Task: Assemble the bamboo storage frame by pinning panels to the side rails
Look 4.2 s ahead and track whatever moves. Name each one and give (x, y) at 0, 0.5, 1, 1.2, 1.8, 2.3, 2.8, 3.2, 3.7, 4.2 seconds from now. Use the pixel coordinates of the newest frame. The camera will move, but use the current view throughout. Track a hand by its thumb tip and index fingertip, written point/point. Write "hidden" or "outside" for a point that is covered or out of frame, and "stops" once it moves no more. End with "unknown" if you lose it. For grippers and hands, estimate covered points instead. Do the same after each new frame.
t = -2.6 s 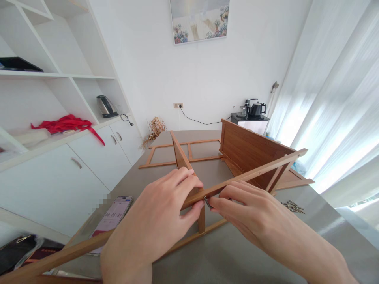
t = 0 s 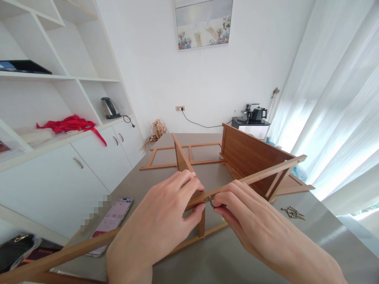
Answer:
left hand: (197, 201)/(203, 192) (196, 200)/(203, 191) (195, 201)/(203, 194) (195, 201)/(203, 193) (194, 201)/(202, 192) (185, 205)/(205, 196) (184, 200)/(203, 198) stops
right hand: (224, 211)/(222, 218) (224, 214)/(218, 221) (232, 211)/(218, 219) (231, 212)/(217, 219) (225, 210)/(217, 216) (223, 213)/(219, 222) (225, 212)/(223, 225) (226, 207)/(226, 219) (230, 206)/(224, 215) (228, 211)/(217, 216)

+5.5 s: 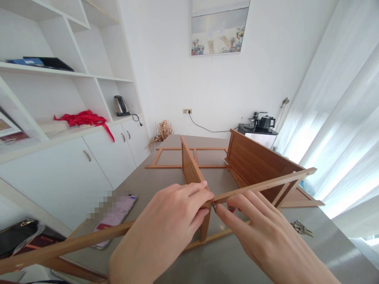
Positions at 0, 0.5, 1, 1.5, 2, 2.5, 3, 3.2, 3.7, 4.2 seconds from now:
small metal hex key: (214, 207) (215, 209) (215, 208) (217, 211) (219, 209) (217, 210) (222, 212) (225, 213) (234, 217) hidden
left hand: (200, 207)/(212, 199) (200, 207)/(210, 194) (201, 208)/(209, 197) (201, 208)/(209, 196) (203, 210)/(212, 192) (210, 210)/(209, 202) (212, 207)/(207, 207) (217, 210)/(208, 208) (215, 224)/(215, 197) (198, 266)/(195, 247)
right hand: (240, 218)/(220, 217) (240, 217)/(222, 218) (241, 216)/(219, 213) (237, 217)/(224, 218) (233, 217)/(223, 213) (228, 213)/(221, 217) (233, 212)/(225, 219) (236, 212)/(230, 222) (247, 220)/(236, 226) (228, 232)/(230, 243)

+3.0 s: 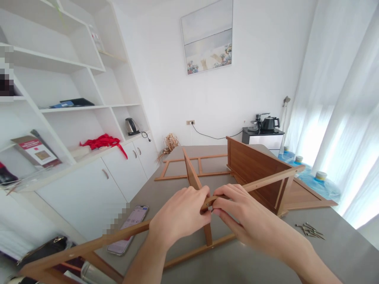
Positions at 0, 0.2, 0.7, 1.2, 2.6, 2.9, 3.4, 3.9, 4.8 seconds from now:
small metal hex key: (212, 211) (214, 211) (220, 213) hidden hidden hidden hidden hidden hidden
left hand: (207, 208)/(202, 209) (210, 210)/(203, 209) (209, 222)/(209, 200) (203, 268)/(200, 249) (208, 247)/(204, 248) (205, 249)/(203, 250) (203, 251)/(204, 251) (204, 252)/(204, 250) (207, 251)/(205, 250)
right hand: (221, 210)/(215, 217) (223, 209)/(220, 219) (230, 215)/(222, 221) (226, 232)/(228, 242) (332, 225)/(326, 225) (320, 229)/(325, 228) (322, 236)/(324, 237) (317, 235)/(320, 234) (238, 256)/(238, 262)

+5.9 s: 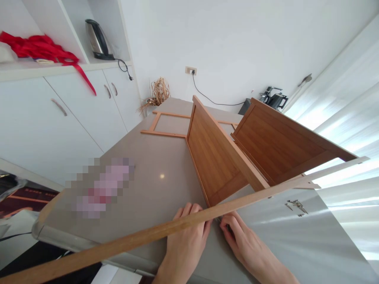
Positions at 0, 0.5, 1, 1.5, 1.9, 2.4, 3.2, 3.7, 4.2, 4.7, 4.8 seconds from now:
left hand: (204, 218)/(207, 217) (204, 220)/(208, 216) (205, 220)/(210, 214) (206, 219)/(208, 209) (205, 219)/(207, 210) (208, 216)/(208, 204) (210, 216)/(211, 206) stops
right hand: (226, 227)/(223, 231) (225, 232)/(217, 229) (225, 231)/(216, 218) (219, 226)/(216, 218) (220, 225)/(215, 213) (225, 226)/(222, 221) (231, 229)/(226, 226) (238, 215)/(236, 215) (231, 229)/(228, 229) (231, 231)/(225, 233) (231, 230)/(226, 232)

